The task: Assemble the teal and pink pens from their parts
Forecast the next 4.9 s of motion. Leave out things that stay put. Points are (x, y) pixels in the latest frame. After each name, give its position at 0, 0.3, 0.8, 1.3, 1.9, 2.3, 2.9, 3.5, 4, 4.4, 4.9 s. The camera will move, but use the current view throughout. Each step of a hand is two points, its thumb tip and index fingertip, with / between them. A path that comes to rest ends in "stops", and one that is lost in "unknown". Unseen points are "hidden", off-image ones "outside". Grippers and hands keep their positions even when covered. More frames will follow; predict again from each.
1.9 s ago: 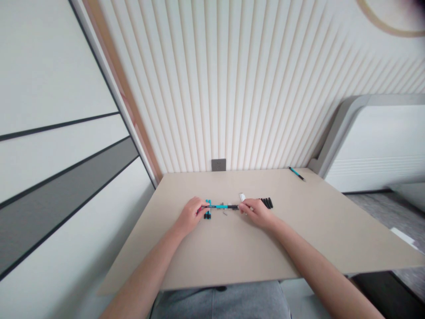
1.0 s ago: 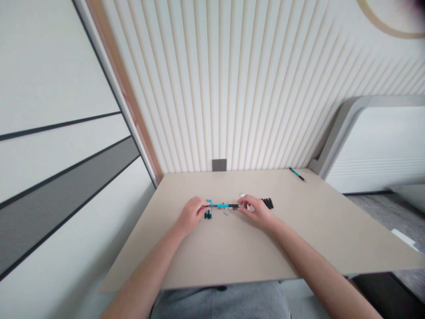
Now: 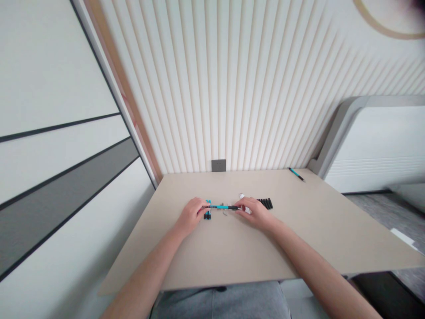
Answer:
teal pen with black grip: (222, 207) (222, 208) (223, 208) (223, 208) (224, 204) (225, 206) (225, 202) (225, 203) (224, 204) (285, 176) (291, 173)
left hand: (209, 209)/(210, 208) (209, 211)/(210, 209) (210, 211)/(211, 210) (210, 211)/(211, 208) (207, 207)/(209, 206) (209, 209)/(210, 207) (211, 210)/(213, 204) (209, 209)/(211, 202) (208, 208)/(210, 199) (212, 213)/(216, 213) (215, 215)/(219, 217)
right hand: (238, 212)/(235, 209) (238, 211)/(236, 210) (238, 209)/(237, 210) (238, 211)/(233, 209) (240, 208)/(236, 207) (239, 208)/(236, 206) (239, 206)/(236, 204) (239, 206)/(235, 204) (241, 205)/(237, 203) (292, 182)/(291, 183) (296, 179)/(297, 181)

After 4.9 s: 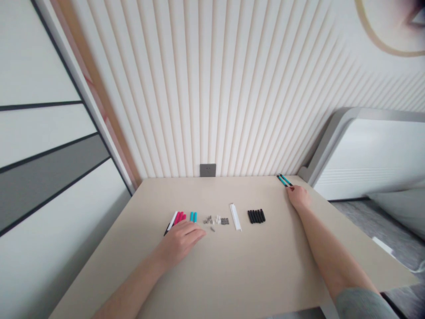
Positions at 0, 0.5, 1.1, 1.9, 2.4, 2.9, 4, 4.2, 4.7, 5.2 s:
white pen barrel with black clip: (171, 222) (171, 222) (171, 222) (171, 222) (171, 222) (172, 220) (174, 217) (178, 217) (185, 221) (200, 236)
left hand: (202, 236)/(206, 237) (201, 235)/(205, 236) (200, 233)/(204, 234) (194, 227)/(197, 223) (173, 216)/(176, 215) (174, 218)/(177, 215) (175, 213)/(181, 208) (179, 214)/(186, 210) (186, 219)/(192, 214) (195, 232)/(203, 228)
right hand: (287, 188)/(289, 189) (294, 186)/(296, 186) (293, 189)/(293, 188) (235, 212)/(232, 212) (216, 232)/(216, 230) (212, 233)/(211, 235) (212, 233)/(209, 232) (211, 232)/(209, 232) (213, 229)/(208, 228) (211, 235)/(211, 234)

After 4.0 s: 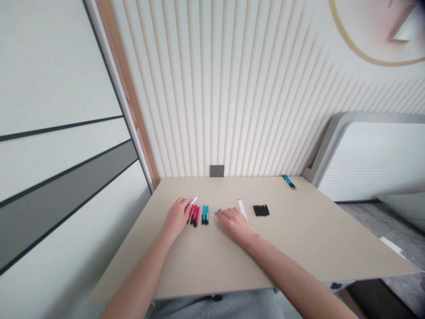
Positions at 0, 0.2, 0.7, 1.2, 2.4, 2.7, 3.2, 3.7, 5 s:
white pen barrel with black clip: (191, 204) (195, 203) (201, 205) (213, 216) (212, 216) (212, 215) (213, 214) (215, 216) (217, 217)
left hand: (191, 204)/(195, 201) (194, 204)/(200, 201) (200, 208)/(205, 204) (208, 218)/(214, 215) (209, 217)/(213, 214) (210, 216)/(211, 216) (209, 216)/(210, 216) (211, 219)/(212, 218) (212, 219)/(214, 218)
right hand: (222, 221)/(219, 221) (221, 220)/(219, 220) (223, 218)/(218, 217) (221, 220)/(221, 220) (229, 214)/(228, 212) (229, 213)/(228, 214) (227, 218)/(223, 219) (225, 220)/(221, 220) (229, 215)/(226, 214)

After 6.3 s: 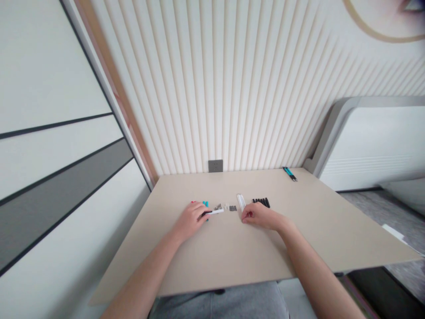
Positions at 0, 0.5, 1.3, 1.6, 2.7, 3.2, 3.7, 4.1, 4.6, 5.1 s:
white pen barrel with black clip: (213, 212) (216, 215) (215, 215) (215, 214) (199, 199) (213, 210) stops
left hand: (210, 215)/(211, 214) (212, 218)/(214, 216) (212, 218)/(215, 217) (213, 217)/(214, 216) (201, 204)/(203, 202) (209, 214)/(210, 212) stops
right hand: (245, 220)/(244, 222) (234, 212)/(232, 215) (227, 214)/(225, 211) (227, 213)/(226, 212) (245, 200)/(245, 204) (251, 204)/(251, 208) (251, 201)/(251, 205) (251, 199)/(251, 203) (248, 198)/(245, 196) (239, 199)/(240, 199)

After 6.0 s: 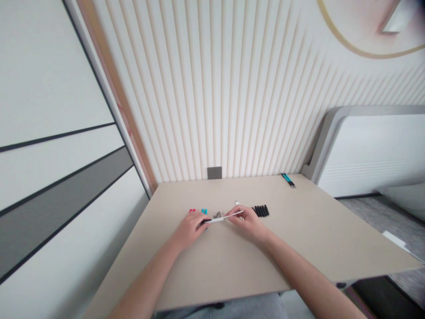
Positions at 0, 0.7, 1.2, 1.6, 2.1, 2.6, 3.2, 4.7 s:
white pen barrel with black clip: (213, 221) (212, 222) (213, 221) (211, 219) (207, 212) (209, 213) (209, 214) (211, 217)
thin white ink refill: (233, 214) (226, 222) (225, 222) (224, 220) (220, 209) (222, 210) (224, 212) hidden
left hand: (209, 225)/(210, 223) (208, 223)/(209, 223) (209, 222)/(209, 222) (207, 222)/(209, 220) (203, 216)/(204, 215) (205, 217)/(205, 215) (206, 218)/(206, 217) (208, 220)/(208, 219)
right hand: (229, 219)/(229, 219) (229, 224)/(226, 228) (231, 216)/(228, 221) (254, 206)/(254, 211) (253, 209)/(251, 212) (236, 219)/(234, 216) (235, 214)/(231, 212) (234, 213)/(231, 210)

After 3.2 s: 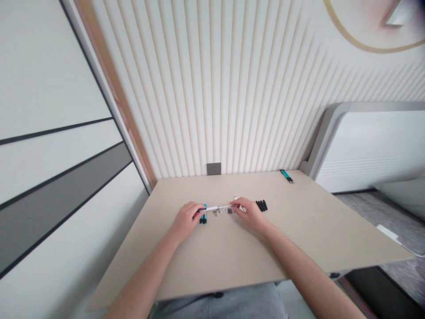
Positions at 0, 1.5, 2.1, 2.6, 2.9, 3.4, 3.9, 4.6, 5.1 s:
white pen barrel with black clip: (209, 209) (210, 211) (208, 208) (209, 209) (209, 210) (209, 211) (209, 211) (213, 214) (215, 216)
black pen grip section: hidden hidden (251, 205) (237, 206) (236, 207) (235, 209) (236, 208) (231, 214) (227, 216)
right hand: (234, 208)/(230, 207) (232, 208)/(229, 205) (251, 206)/(251, 207) (236, 208)/(234, 208) (235, 209)/(233, 210) (234, 211)/(232, 210) (235, 210)/(233, 210) (231, 216)/(228, 216) (228, 213)/(225, 212)

